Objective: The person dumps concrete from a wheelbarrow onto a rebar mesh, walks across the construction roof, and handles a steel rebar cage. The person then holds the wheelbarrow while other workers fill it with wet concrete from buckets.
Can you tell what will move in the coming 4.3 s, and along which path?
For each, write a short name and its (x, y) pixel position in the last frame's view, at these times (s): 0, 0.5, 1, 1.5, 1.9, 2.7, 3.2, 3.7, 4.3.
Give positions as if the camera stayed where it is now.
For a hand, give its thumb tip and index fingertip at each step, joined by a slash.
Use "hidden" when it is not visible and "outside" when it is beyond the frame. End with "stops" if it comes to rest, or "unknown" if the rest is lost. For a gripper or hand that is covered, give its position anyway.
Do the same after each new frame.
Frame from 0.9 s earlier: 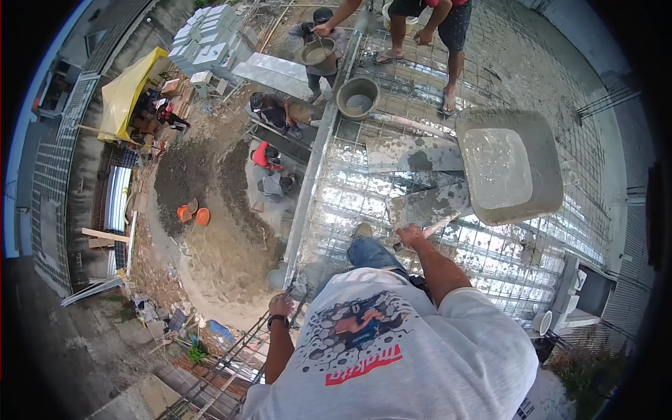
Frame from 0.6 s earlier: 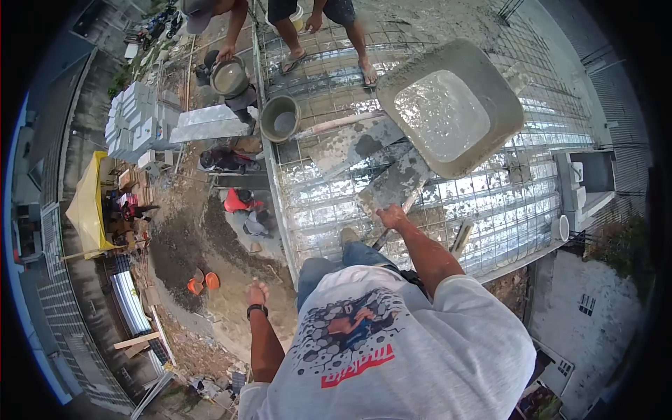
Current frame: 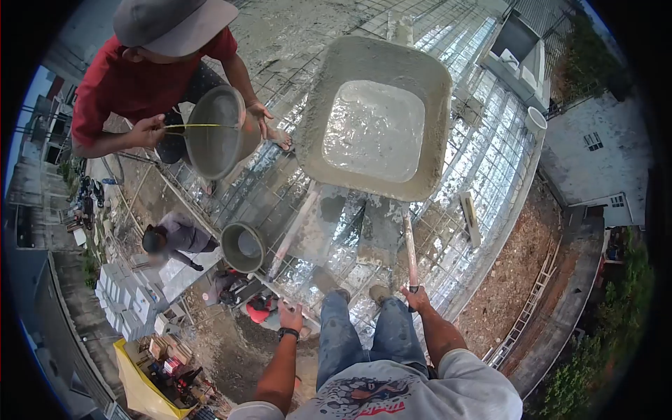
left hand: (300, 304)/(282, 297) (285, 269)/(273, 264) (282, 271)/(273, 266) (284, 271)/(274, 267) (282, 272)/(274, 269) (269, 263)/(266, 260) (263, 258)/(257, 254) (266, 253)/(258, 250) (268, 253)/(253, 250)
right hand: (402, 290)/(421, 288) (406, 280)/(417, 283) (407, 281)/(416, 284) (406, 277)/(413, 283) (403, 280)/(406, 293) (390, 290)/(392, 300) (381, 289)/(383, 302) (380, 297)/(388, 308) (379, 297)/(385, 309)

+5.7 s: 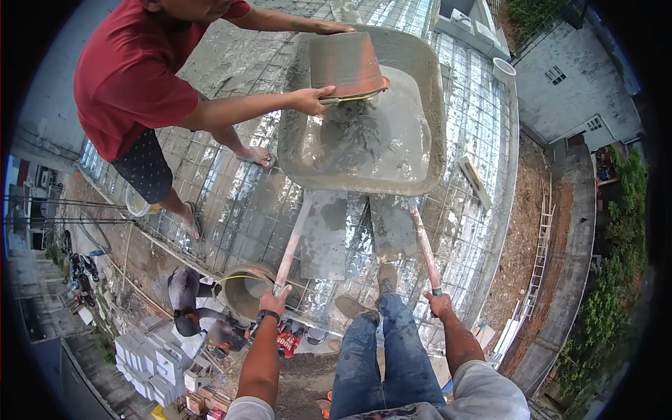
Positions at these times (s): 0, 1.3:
right hand: (426, 294)/(433, 303) (428, 284)/(445, 279)

